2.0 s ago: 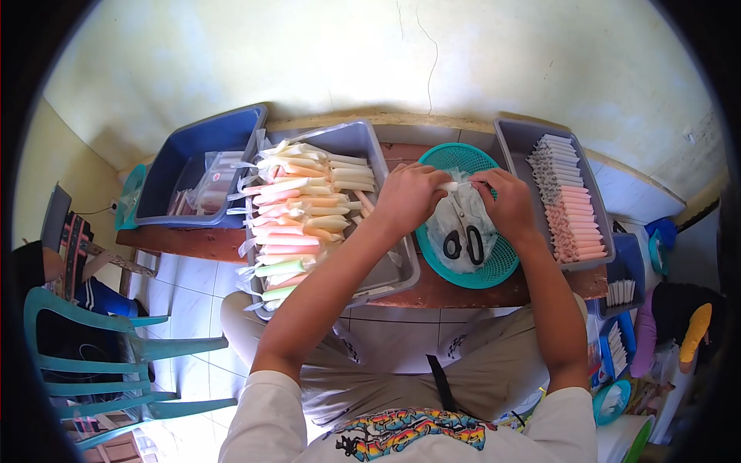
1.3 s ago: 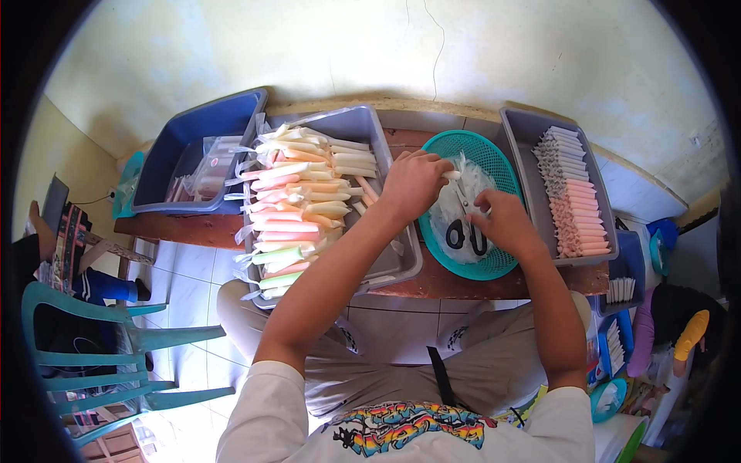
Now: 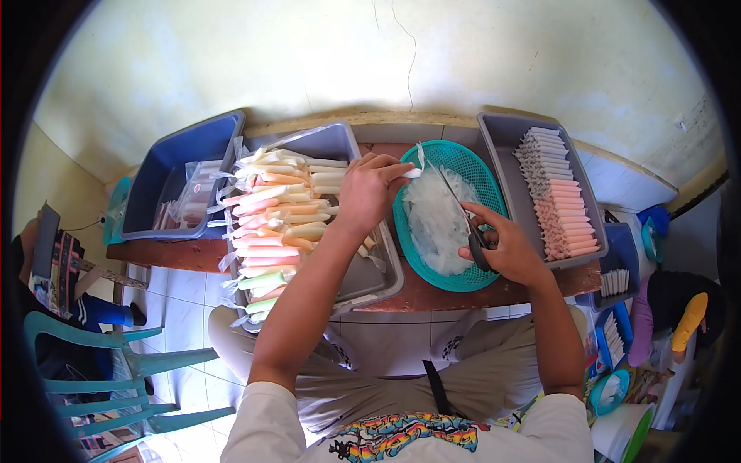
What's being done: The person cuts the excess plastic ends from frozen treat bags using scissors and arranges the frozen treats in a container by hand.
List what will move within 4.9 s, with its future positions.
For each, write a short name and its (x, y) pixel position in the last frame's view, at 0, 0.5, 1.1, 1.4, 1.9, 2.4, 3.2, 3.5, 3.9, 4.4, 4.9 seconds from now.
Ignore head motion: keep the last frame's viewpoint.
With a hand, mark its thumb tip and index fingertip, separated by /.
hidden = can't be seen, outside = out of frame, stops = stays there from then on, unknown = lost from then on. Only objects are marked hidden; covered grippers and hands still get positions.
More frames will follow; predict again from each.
black-handled scissors: (465, 219) (460, 226) (460, 231) (459, 231) (465, 227) (457, 223) (442, 234) (438, 222) stops
white frozen treat tube: (409, 175) (414, 189) (415, 191) (414, 192) (412, 193) (416, 195) (421, 187) (399, 179) (328, 177) (304, 165) (303, 175)
left hand: (407, 182)/(410, 168) (414, 197)/(422, 185) (415, 198)/(423, 187) (415, 199)/(424, 187) (412, 198)/(420, 187) (414, 199)/(425, 191) (414, 194)/(424, 180) (395, 189)/(404, 170) (324, 184)/(325, 162) (302, 190)/(303, 169) (303, 185)/(298, 167)
right hand: (458, 255)/(464, 206) (452, 257)/(455, 208) (451, 258)/(452, 211) (450, 256)/(452, 211) (456, 247)/(459, 210) (447, 256)/(459, 214) (436, 230)/(442, 199) (406, 187)/(413, 169) (345, 175)/(350, 165) (316, 167)/(318, 158) (307, 179)/(304, 168)

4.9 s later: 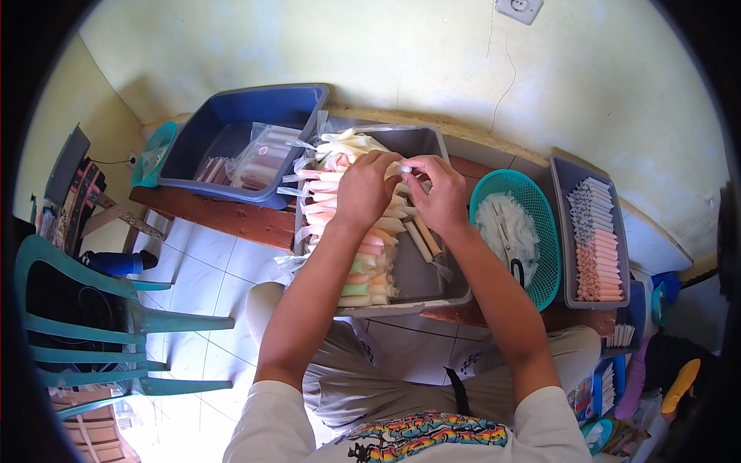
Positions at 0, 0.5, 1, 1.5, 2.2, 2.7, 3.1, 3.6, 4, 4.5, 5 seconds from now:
white frozen treat tube: (401, 169) (401, 167) (396, 154) (400, 166) hidden hidden hidden hidden hidden hidden hidden
pale frozen treat tube: hidden hidden hidden hidden hidden (415, 179) (451, 202) (485, 228) (506, 229) (509, 229) (467, 202)
left hand: (395, 178)/(395, 160) (394, 176)/(395, 160) (392, 161)/(385, 145) (393, 181)/(393, 162) (392, 182)/(394, 167) (402, 184)/(411, 170) (443, 207)/(455, 189) (474, 240)/(487, 225) (496, 238)/(510, 226) (501, 237)/(513, 226) (463, 204)/(476, 191)
right hand: (406, 174)/(408, 163) (402, 173)/(404, 158) (401, 166)/(402, 154) (412, 165)/(408, 162) (412, 180)/(405, 165) (426, 191)/(419, 171) (458, 208)/(455, 192) (512, 240)/(507, 219) (529, 245)/(532, 224) (530, 247)/(536, 227) (500, 229)/(504, 206)

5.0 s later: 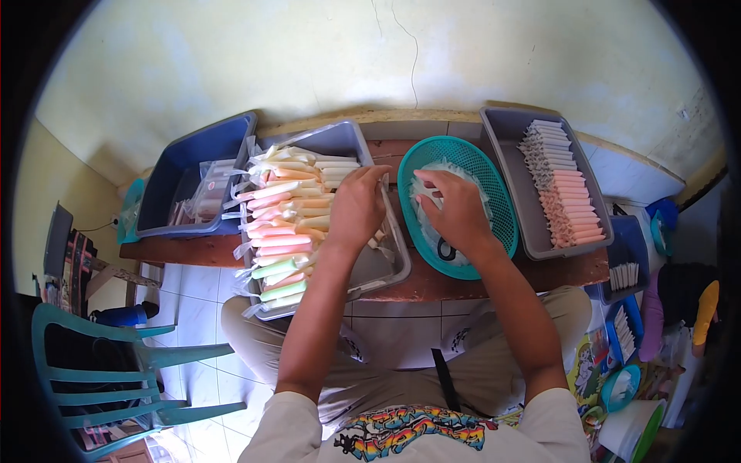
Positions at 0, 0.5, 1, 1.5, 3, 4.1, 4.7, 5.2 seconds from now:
pale frozen treat tube: (380, 181) (329, 159) (330, 160) hidden hidden hidden hidden hidden
left hand: (376, 184)/(386, 167) (315, 167)/(324, 155) (317, 169)/(323, 167) (323, 176)/(325, 170) (324, 164)/(320, 154) (322, 180)/(325, 175) (297, 175)/(305, 167) (294, 182)/(297, 176)
right hand: (421, 198)/(417, 173) (343, 161)/(335, 143) (343, 175)/(337, 166) (342, 173)/(338, 167) (334, 160)/(333, 158) (347, 178)/(339, 167) (332, 171)/(324, 166) (315, 185)/(310, 173)

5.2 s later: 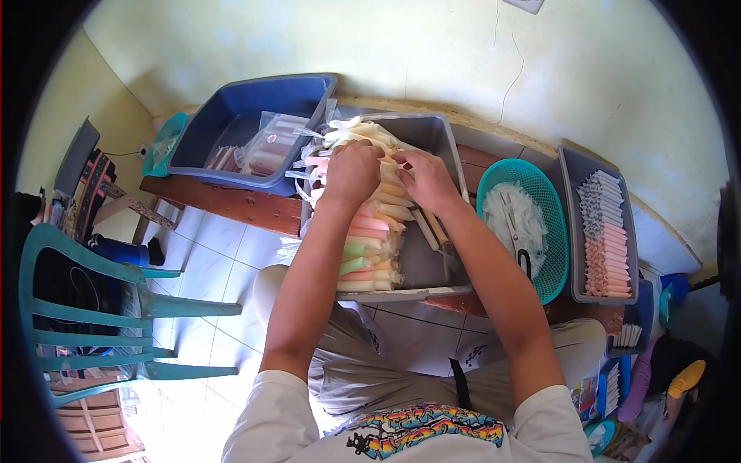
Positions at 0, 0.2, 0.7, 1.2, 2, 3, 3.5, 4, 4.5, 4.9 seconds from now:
black-handled scissors: (515, 236) (515, 236) (515, 236) (515, 236) (515, 236) (515, 236) (515, 236) (514, 242) (520, 240) (529, 248)
white frozen treat tube: hidden hidden (392, 160) (406, 142) (453, 174) (497, 207) (504, 207) (505, 203) (497, 199) (486, 189)
left hand: (375, 161)/(379, 155) (375, 160)/(378, 156) (379, 159)/(384, 149) (400, 144)/(374, 109) (454, 182)/(457, 162) (484, 218)/(496, 199) (496, 214)/(505, 198) (497, 212)/(505, 196) (488, 209)/(497, 192) (479, 199)/(485, 182)
right hand: (397, 170)/(395, 158) (390, 172)/(386, 160) (399, 167)/(398, 157) (419, 164)/(422, 153) (465, 177)/(466, 165) (523, 196)/(518, 195) (536, 209)/(533, 201) (506, 264)/(522, 240) (516, 269)/(527, 237) (518, 278)/(527, 235)

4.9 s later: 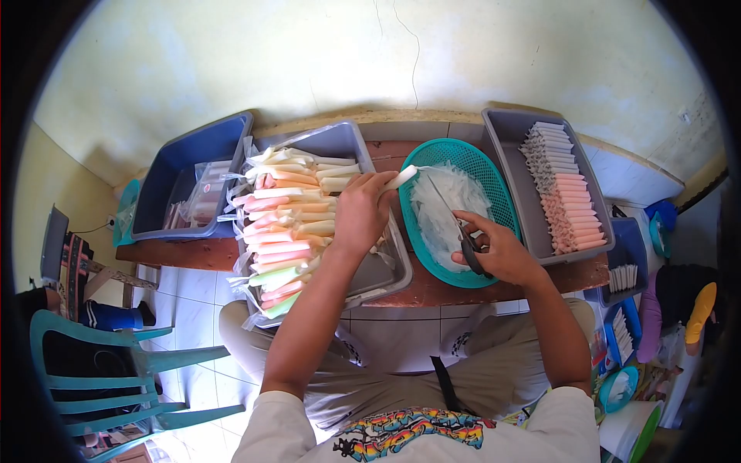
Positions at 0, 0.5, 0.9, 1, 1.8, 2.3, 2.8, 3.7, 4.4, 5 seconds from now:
black-handled scissors: (460, 227) (459, 220) (458, 221) (458, 221) (457, 228) (461, 218) (460, 213) (453, 222) (448, 212) (448, 212)
white frozen treat tube: (397, 181) (412, 189) (416, 192) (416, 192) (415, 192) (413, 191) (409, 192) (405, 186) (353, 165) (311, 152)
left hand: (393, 193)/(393, 174) (404, 202)/(411, 182) (407, 205)/(414, 186) (406, 205)/(414, 186) (404, 204)/(414, 186) (402, 203)/(410, 185) (400, 204)/(407, 187) (398, 199)/(402, 178) (360, 178)/(339, 137) (309, 170)/(295, 140)
right hand: (451, 262)/(457, 214) (451, 245)/(451, 202) (448, 248)/(452, 202) (448, 249)/(452, 201) (446, 252)/(454, 210) (444, 248)/(460, 201) (454, 242)/(463, 200) (447, 226)/(451, 195) (362, 189)/(365, 171) (327, 159)/(322, 149)

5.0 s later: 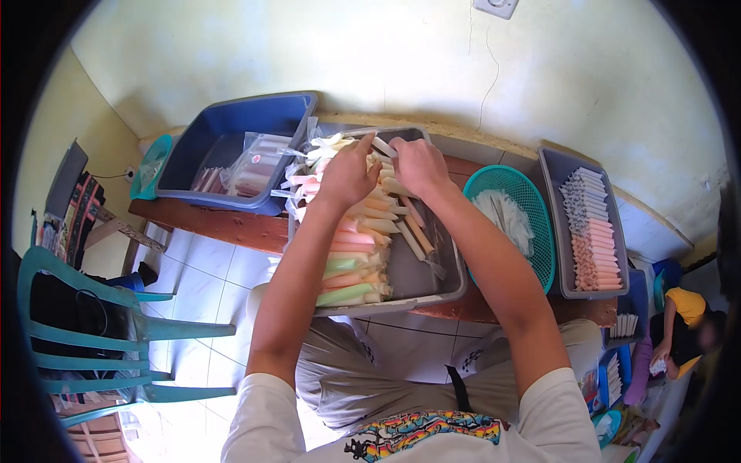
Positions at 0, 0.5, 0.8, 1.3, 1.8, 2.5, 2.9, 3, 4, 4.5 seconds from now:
white frozen treat tube: (384, 148) (386, 161) (386, 164) hidden hidden hidden hidden hidden hidden hidden
white frozen treat tube: hidden hidden hidden hidden hidden hidden hidden hidden (345, 179) (359, 163)
left hand: (380, 166)/(372, 133) (378, 177)/(375, 155) (375, 181)/(375, 163) (376, 182)/(379, 165) (377, 182)/(379, 165) (364, 163)/(378, 155) (344, 145)/(358, 138) (344, 145)/(358, 138) (322, 185)/(330, 171) (346, 163)/(351, 151)
right hand: (398, 159)/(394, 149) (401, 165)/(401, 165) (401, 168)/(401, 170) (399, 165)/(399, 169) (400, 172)/(401, 177) (400, 172)/(398, 170) (382, 172)/(378, 161) (381, 171)/(377, 161) (365, 185)/(361, 174) (377, 174)/(374, 160)

